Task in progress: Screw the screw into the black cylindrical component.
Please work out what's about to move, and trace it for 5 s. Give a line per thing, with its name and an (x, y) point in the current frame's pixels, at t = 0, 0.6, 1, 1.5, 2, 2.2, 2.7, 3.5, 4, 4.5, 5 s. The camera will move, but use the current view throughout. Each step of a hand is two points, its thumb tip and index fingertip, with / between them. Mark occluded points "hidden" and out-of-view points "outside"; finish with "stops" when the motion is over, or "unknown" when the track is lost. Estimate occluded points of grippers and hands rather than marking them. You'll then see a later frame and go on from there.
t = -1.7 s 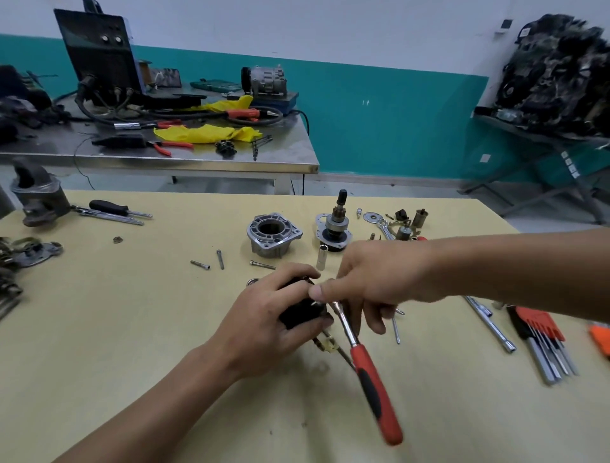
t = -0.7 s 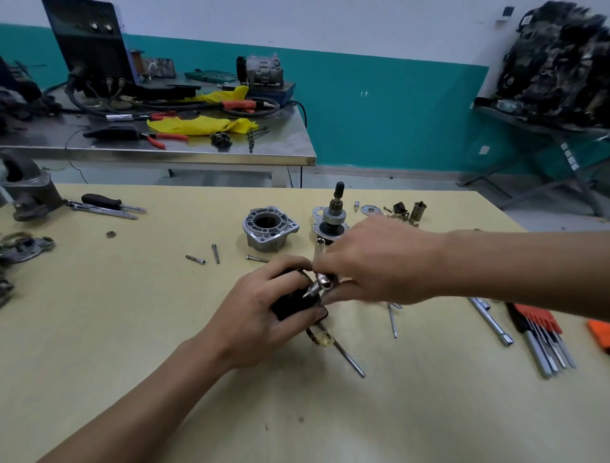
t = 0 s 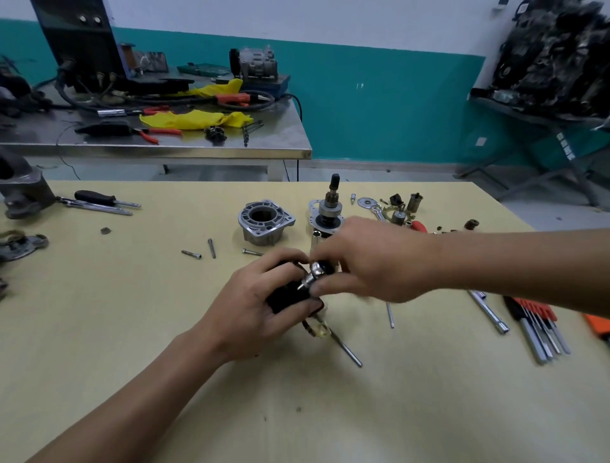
black cylindrical motor housing: (286, 295) (283, 294) (282, 294) (278, 293) (279, 293) (283, 294) (275, 285) (294, 288) (292, 292) (288, 286) (293, 291)
red-handled ratchet wrench: (320, 270) (353, 299) (313, 280) (351, 334) (309, 267) (346, 341) (307, 258) (369, 335) (318, 254) (321, 267) (367, 330)
left hand: (318, 298)/(305, 286) (316, 296)/(305, 285) (313, 297)/(306, 283) (309, 295)/(301, 286) (309, 296)/(296, 284) (313, 298)/(304, 282) (310, 291)/(295, 268) (326, 312)/(300, 282) (325, 317)/(298, 282) (322, 309)/(296, 277) (323, 316)/(301, 283)
right hand: (305, 281)/(325, 277) (302, 276)/(321, 277) (314, 275)/(304, 263) (285, 277)/(326, 289) (299, 284)/(309, 274) (284, 266)/(324, 299) (296, 276)/(315, 263) (308, 272)/(348, 292) (322, 287)/(320, 270) (320, 282)/(316, 266) (305, 284)/(342, 297)

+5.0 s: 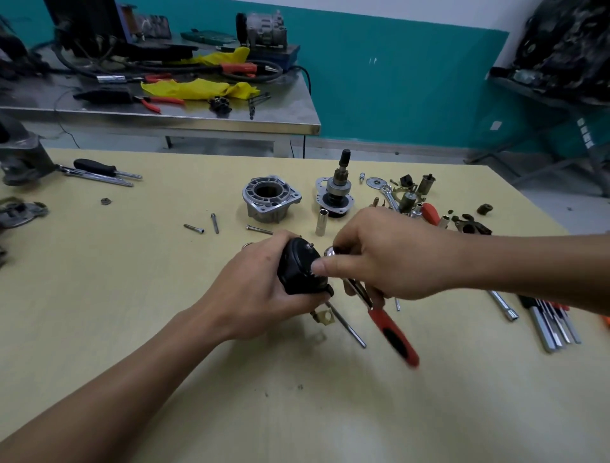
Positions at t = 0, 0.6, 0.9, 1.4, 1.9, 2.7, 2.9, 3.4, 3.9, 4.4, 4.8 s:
black cylindrical motor housing: (298, 269) (302, 272) (291, 272) (271, 265) (266, 272) (279, 267) (283, 269) (284, 274) (289, 277) (262, 269) (206, 241)
red-handled ratchet wrench: (376, 312) (383, 320) (318, 218) (306, 234) (281, 193) (312, 252) (338, 227) (322, 242) (323, 243) (337, 184) (343, 279)
left hand: (330, 296)/(307, 261) (332, 297)/(308, 260) (324, 303)/(310, 256) (295, 292)/(289, 247) (287, 296)/(285, 265) (312, 290)/(296, 252) (309, 297)/(299, 254) (310, 302)/(301, 254) (321, 303)/(306, 255) (297, 290)/(277, 242) (241, 240)/(211, 209)
right hand: (312, 262)/(350, 277) (312, 255)/(346, 285) (342, 250)/(319, 245) (282, 250)/(306, 241) (270, 245)/(267, 231) (278, 243)/(296, 248) (299, 222)/(325, 225) (296, 235)/(309, 234) (286, 227)/(317, 239) (298, 177)/(333, 199) (323, 287)/(342, 284)

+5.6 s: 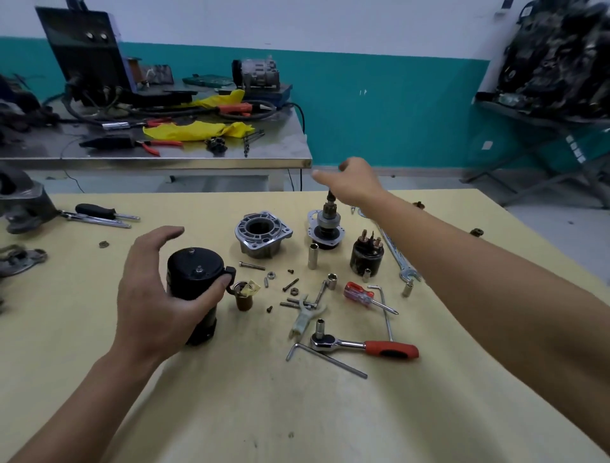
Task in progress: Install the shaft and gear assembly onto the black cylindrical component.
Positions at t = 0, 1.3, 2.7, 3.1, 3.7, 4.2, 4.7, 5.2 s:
shaft and gear assembly with plate: (327, 220) (475, 218) (355, 254) (335, 251) (288, 296) (290, 318) (296, 327) (297, 336)
dark solenoid with terminal studs: (367, 255) (369, 263) (267, 289) (260, 284) (212, 315) (213, 330) (221, 335) (220, 340)
small dark screw: (291, 272) (291, 272) (291, 272) (291, 272) (291, 272) (278, 288) (259, 312) (254, 324)
left hand: (227, 273)/(182, 231) (395, 266)/(372, 241) (301, 309)/(261, 232) (272, 275)/(264, 237) (253, 324)/(240, 290) (259, 340)/(251, 301) (263, 346)/(252, 306) (263, 352)/(248, 312)
right hand: (313, 170)/(336, 173) (509, 123)/(547, 152) (354, 151)/(403, 180) (328, 168)/(369, 195) (300, 237)/(303, 247) (297, 265)/(297, 267) (263, 305)/(262, 306) (258, 327)/(256, 323)

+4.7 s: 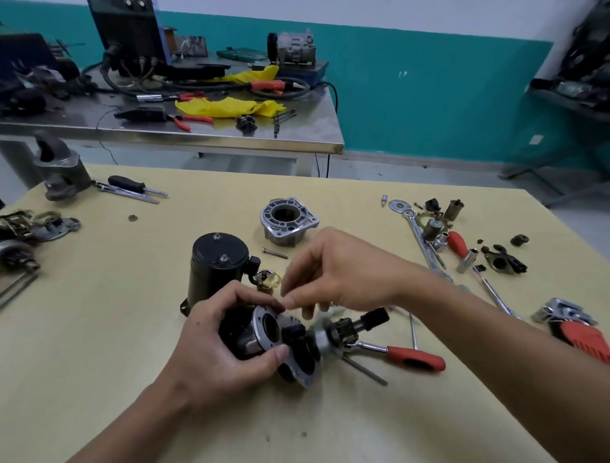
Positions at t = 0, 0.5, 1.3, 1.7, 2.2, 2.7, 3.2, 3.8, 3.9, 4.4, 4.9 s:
shaft and gear assembly with plate: (324, 338) (324, 346) (323, 352) (326, 342) (323, 340) (320, 344) (315, 347) (299, 342) (297, 341) (283, 335) (277, 338)
dark solenoid with terminal studs: (243, 333) (241, 337) (238, 341) (225, 329) (219, 331) (211, 333) (228, 336) stops
small dark screw: (281, 307) (275, 318) (276, 323) (270, 307) (264, 306) (261, 304) (272, 316) (264, 309) stops
left hand: (284, 344)/(276, 302) (283, 350)/(270, 307) (279, 350)/(267, 310) (266, 338)/(259, 298) (263, 336)/(255, 294) (258, 335)/(249, 289) (272, 343)/(265, 297) (267, 340)/(261, 298) (267, 341)/(259, 299) stops
right hand: (286, 301)/(285, 300) (279, 321)/(277, 317) (272, 327)/(276, 330) (253, 317)/(268, 325) (256, 305)/(268, 316) (256, 312)/(275, 322) (272, 321)/(280, 316) (270, 310)/(268, 317) (268, 307)/(269, 321) (264, 305)/(281, 322) (267, 305)/(282, 321)

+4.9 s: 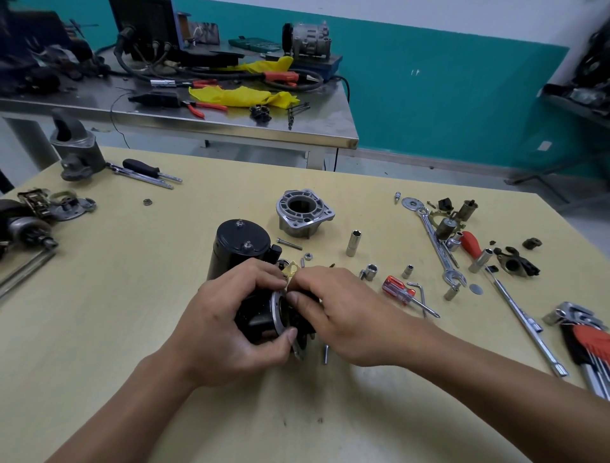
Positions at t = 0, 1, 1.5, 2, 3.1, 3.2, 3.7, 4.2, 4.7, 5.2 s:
shaft and gear assembly with plate: (300, 325) (320, 326) (304, 327) (301, 320) (295, 320) (295, 320) (294, 318) (296, 317) (296, 318) (322, 309)
left hand: (294, 329)/(285, 285) (295, 334)/(285, 291) (299, 335)/(290, 291) (295, 327)/(284, 282) (296, 326)/(284, 281) (296, 325)/(285, 281) (296, 325)/(285, 281) (297, 324)/(284, 280) (296, 323)/(283, 281) (290, 316)/(280, 280)
right hand: (288, 292)/(303, 309) (292, 299)/(293, 305) (293, 293)/(308, 308) (290, 290)/(294, 298) (286, 288)/(301, 301) (285, 285)/(302, 301) (285, 284)/(302, 304) (286, 283)/(302, 299) (287, 287)/(300, 299) (321, 233)/(327, 252)

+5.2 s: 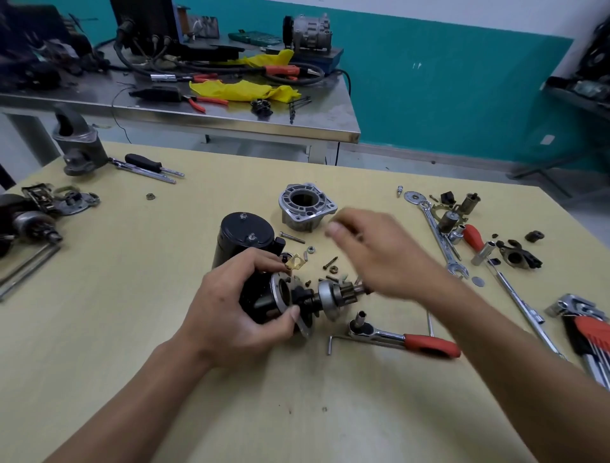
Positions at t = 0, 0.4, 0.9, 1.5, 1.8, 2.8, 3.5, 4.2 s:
shaft and gear assembly with plate: (326, 300) (320, 305) (317, 307) (341, 286) (339, 279) (338, 283) (342, 284) (358, 273)
dark solenoid with terminal studs: (257, 298) (245, 293) (244, 289) (259, 294) (261, 296) stops
small dark screw: (308, 283) (308, 283) (305, 287) (302, 293) (303, 293) (303, 295) hidden hidden
left hand: (294, 307)/(284, 271) (281, 294)/(281, 280) (272, 278)/(282, 277) (287, 282)/(291, 276) (288, 282)/(293, 276) stops
right hand: (324, 225)/(331, 244) (329, 269)/(329, 268) (310, 285)/(306, 286) (306, 292)/(301, 312) (305, 287)/(299, 307) (304, 286)/(299, 317) (307, 296)/(301, 314) (299, 288)/(323, 318)

